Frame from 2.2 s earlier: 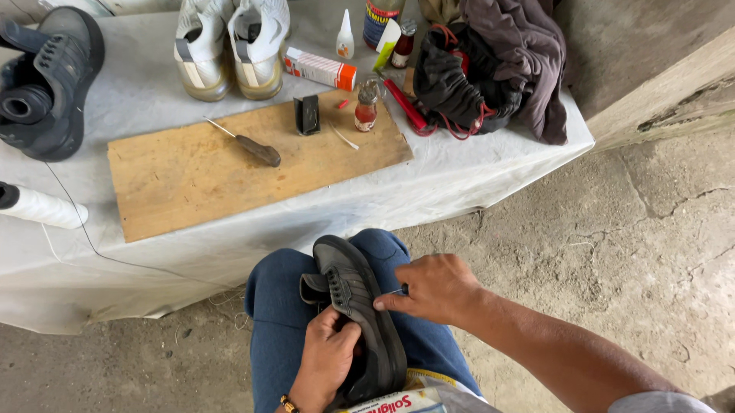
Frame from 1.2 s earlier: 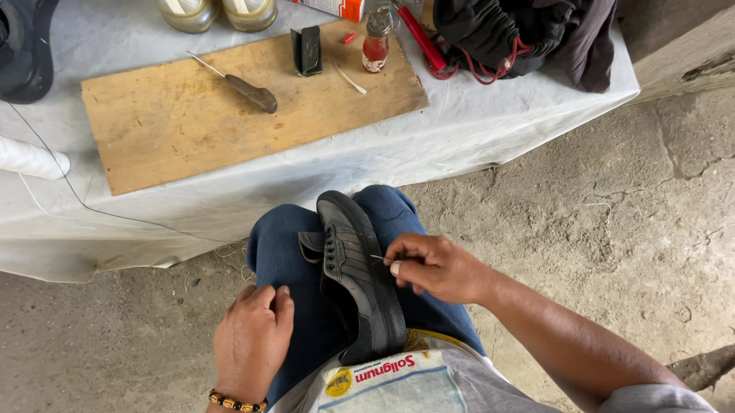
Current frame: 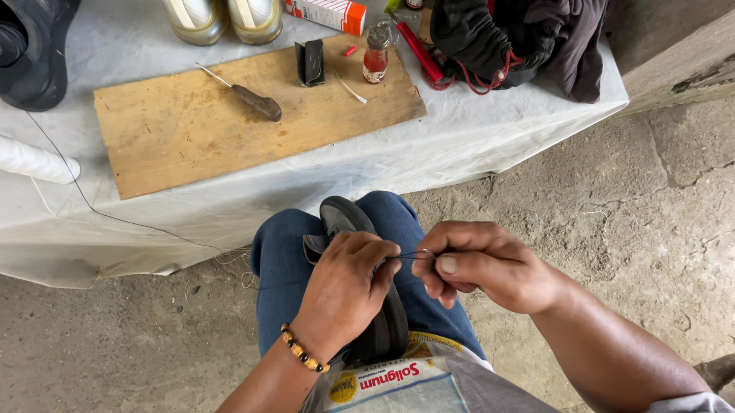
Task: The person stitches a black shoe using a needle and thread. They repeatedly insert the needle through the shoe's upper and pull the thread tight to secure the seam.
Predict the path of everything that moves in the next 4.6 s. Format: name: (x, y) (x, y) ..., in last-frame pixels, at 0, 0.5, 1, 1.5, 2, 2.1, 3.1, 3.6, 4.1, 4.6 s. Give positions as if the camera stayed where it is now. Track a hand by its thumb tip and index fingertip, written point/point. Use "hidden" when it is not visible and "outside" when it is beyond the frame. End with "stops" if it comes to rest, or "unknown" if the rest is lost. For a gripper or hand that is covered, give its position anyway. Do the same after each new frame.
dark gray-black striped sneaker: (381, 301) (381, 301) (381, 301) (381, 301) (381, 301) (381, 301) (381, 301) (361, 275) stops
black-handled stitching awl: (442, 259) (423, 248) (444, 230) (403, 242) (510, 202) (526, 206) (415, 248) (439, 257) (403, 262) (398, 264)
black stitching thread: (408, 255) (383, 226) (393, 239) (392, 215) (411, 192) (418, 196) hidden hidden (340, 293) hidden
left hand: (396, 265)/(396, 256) (388, 225)/(396, 213) (385, 256)/(392, 230) (391, 203)/(398, 184) (358, 196)/(366, 186) (362, 202)/(369, 195) (329, 228)/(331, 203) (332, 293)/(331, 287) (304, 299)/(292, 327) (331, 288)/(319, 278)
right hand: (440, 262)/(422, 275) (400, 259)/(394, 247) (421, 243)/(417, 241) (387, 253)/(378, 257) (477, 194)/(464, 186) (493, 195)/(482, 189) (400, 252)/(388, 240) (431, 240)/(436, 261) (372, 280)/(393, 256) (368, 284)/(396, 272)

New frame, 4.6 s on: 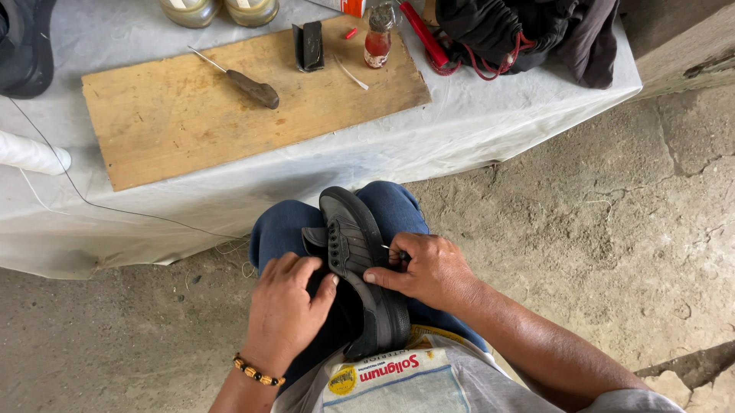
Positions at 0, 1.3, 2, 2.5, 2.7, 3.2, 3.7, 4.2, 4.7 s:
black-handled stitching awl: (400, 255) (399, 258) (456, 226) (408, 273) (410, 269) (407, 267) (402, 260) (387, 261) (399, 252)
left hand: (332, 279)/(319, 269) (304, 254)/(274, 279) (312, 274)/(297, 262) (380, 291)/(374, 293) (383, 289)/(375, 295) (383, 288)/(376, 295) (385, 291)/(376, 295) (382, 291)/(375, 294) (348, 279)/(353, 269)
right hand: (369, 275)/(398, 263) (373, 274)/(401, 271) (439, 230)/(437, 219) (409, 284)/(390, 263) (411, 279)/(390, 262) (413, 272)/(391, 264) (406, 265)/(394, 266) (395, 268)/(396, 269) (400, 259)/(394, 260)

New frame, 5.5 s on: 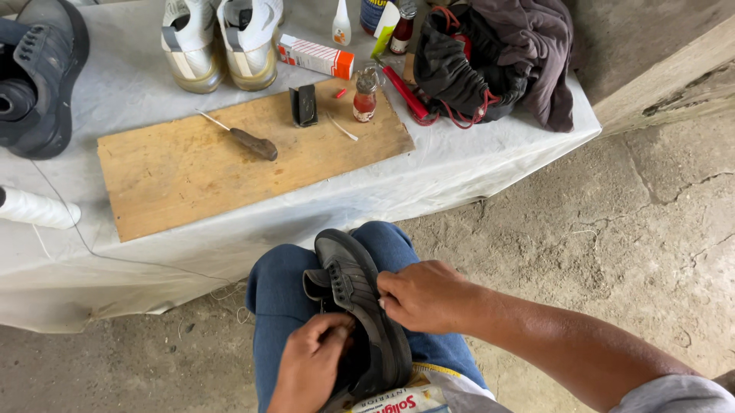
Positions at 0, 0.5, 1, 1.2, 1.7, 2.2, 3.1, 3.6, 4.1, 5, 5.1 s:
dark gray-black striped sneaker: (363, 303) (362, 305) (364, 302) (362, 303) (377, 336) stops
black-handled stitching awl: (386, 298) (387, 294) (410, 279) (387, 297) (390, 292) (388, 291) (432, 288) (414, 281) (440, 269) (478, 281) (465, 266)
black stitching thread: hidden hidden hidden hidden hidden hidden (404, 290) (382, 250) (391, 277) (410, 261) (407, 261)
left hand: (343, 331)/(355, 324) (355, 327)/(374, 312) (354, 322)/(361, 318) (355, 321)/(351, 334) (302, 318)/(297, 340) (279, 305)/(272, 294) (397, 299)/(398, 293) (374, 257)/(379, 247) (387, 283)/(388, 274) (400, 285)/(401, 289) (395, 274)/(394, 277)
right hand: (383, 300)/(393, 297) (386, 299)/(394, 293) (383, 305)/(417, 283) (385, 302)/(386, 317) (397, 297)/(388, 308) (399, 292)/(386, 287) (432, 299)/(416, 303) (393, 298)/(392, 285) (413, 286)/(402, 280) (458, 299)/(441, 289) (441, 275)/(431, 273)

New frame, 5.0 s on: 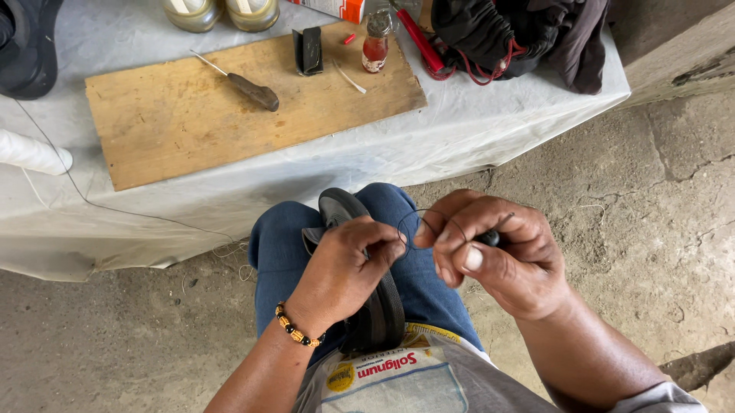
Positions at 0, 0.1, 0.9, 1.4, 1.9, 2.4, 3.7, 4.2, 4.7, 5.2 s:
dark gray-black striped sneaker: (379, 296) (379, 296) (379, 296) (361, 268) stops
black-handled stitching awl: (487, 237) (473, 224) (409, 255) (410, 252) (423, 246) (399, 237) (413, 251) (395, 259) stops
black stitching thread: (413, 218) (410, 219) hidden hidden hidden hidden (340, 307) hidden hidden hidden
left hand: (401, 244)/(403, 249) (396, 233)/(396, 236) (317, 277)/(317, 268) (321, 277)/(327, 253) (320, 272)/(320, 267) (321, 272)/(321, 268) (337, 290)/(334, 288) (330, 281)/(315, 283) (313, 263)/(288, 268) (306, 257)/(280, 264)
right hand: (465, 256)/(446, 245) (447, 232)/(436, 230) (400, 262)/(384, 244) (396, 260)/(386, 238) (401, 253)/(397, 248) (382, 250)/(383, 255) (387, 267)/(382, 237) (366, 280)/(397, 267) (369, 279)/(396, 269) (371, 276)/(392, 267)

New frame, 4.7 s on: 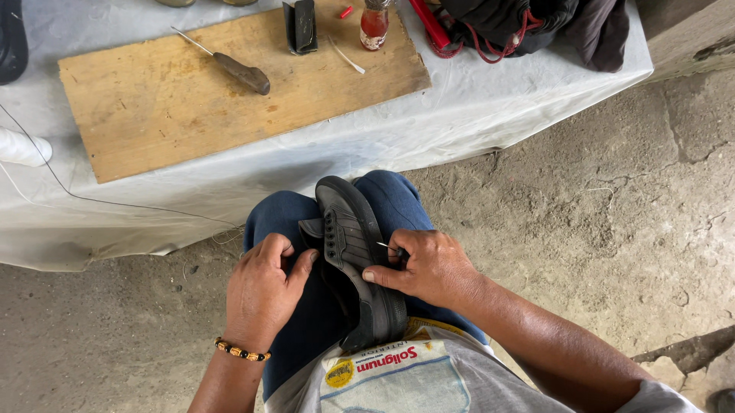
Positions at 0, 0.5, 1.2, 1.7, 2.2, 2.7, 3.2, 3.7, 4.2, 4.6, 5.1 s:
dark gray-black striped sneaker: (359, 259) (360, 258) (360, 258) (363, 249) (362, 246) (362, 244) (358, 243) (356, 244) (367, 254) (367, 251) (364, 243)
black-handled stitching awl: (395, 250) (396, 249) (434, 229) (406, 264) (404, 262) (395, 256) (381, 255) (385, 249) (403, 251) (402, 251) (392, 250)
left hand: (311, 255)/(285, 262) (304, 249)/(277, 256) (368, 286)/(354, 302) (382, 283)/(381, 272) (380, 281)/(374, 282) (381, 283)/(377, 276) (377, 283)/(375, 270) (378, 276)/(372, 272) (360, 277)/(358, 252) (350, 274)/(344, 274) (360, 270)/(365, 265)
right hand: (369, 273)/(397, 262) (371, 270)/(393, 260) (422, 237)/(411, 232) (411, 275)/(392, 257) (409, 268)/(387, 254) (404, 258)/(390, 257) (390, 264)/(395, 260) (387, 255)/(389, 257) (401, 261)/(400, 261) (402, 261)/(395, 251) (388, 256)/(406, 254)

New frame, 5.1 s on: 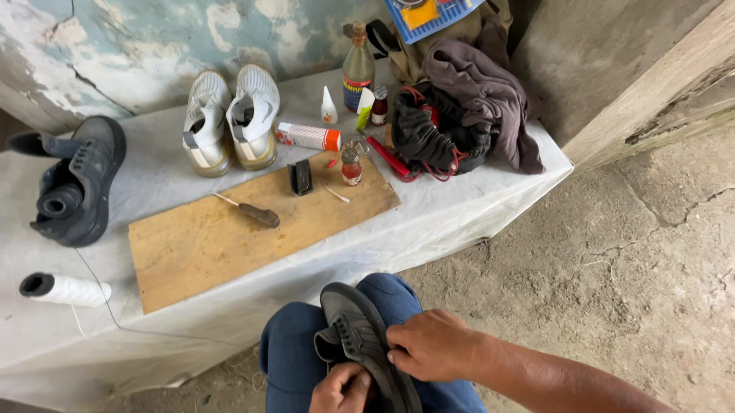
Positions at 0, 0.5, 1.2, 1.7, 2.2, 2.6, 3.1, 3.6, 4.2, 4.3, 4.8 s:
dark gray-black striped sneaker: (367, 344) (369, 349) (371, 358) (368, 357) (368, 357) (364, 355) (354, 380) stops
black-handled stitching awl: (393, 348) (399, 348) (414, 347) (405, 350) (390, 341) (397, 346) (413, 342) (437, 350) (405, 325) (411, 325) (440, 326)
black stitching thread: hidden hidden hidden hidden hidden hidden (378, 354) (395, 322) (357, 312) (362, 309) (396, 326)
left hand: (368, 372)/(372, 367) (372, 373)/(380, 365) (363, 378)/(368, 359) (307, 384)/(310, 369) (344, 391)/(343, 378) (357, 387)/(354, 384) (358, 374)/(353, 359) (391, 331)/(393, 327) (356, 316)/(362, 306) (356, 321)/(361, 315) (398, 347)/(394, 324)
right hand: (389, 354)/(406, 350) (391, 357)/(411, 350) (414, 343)/(413, 366) (408, 347)/(400, 366) (400, 343)/(390, 336) (406, 347)/(393, 342) (408, 350)/(409, 360) (427, 377)/(390, 315) (387, 338)/(393, 347) (392, 338)/(392, 344) (415, 336)/(405, 336)

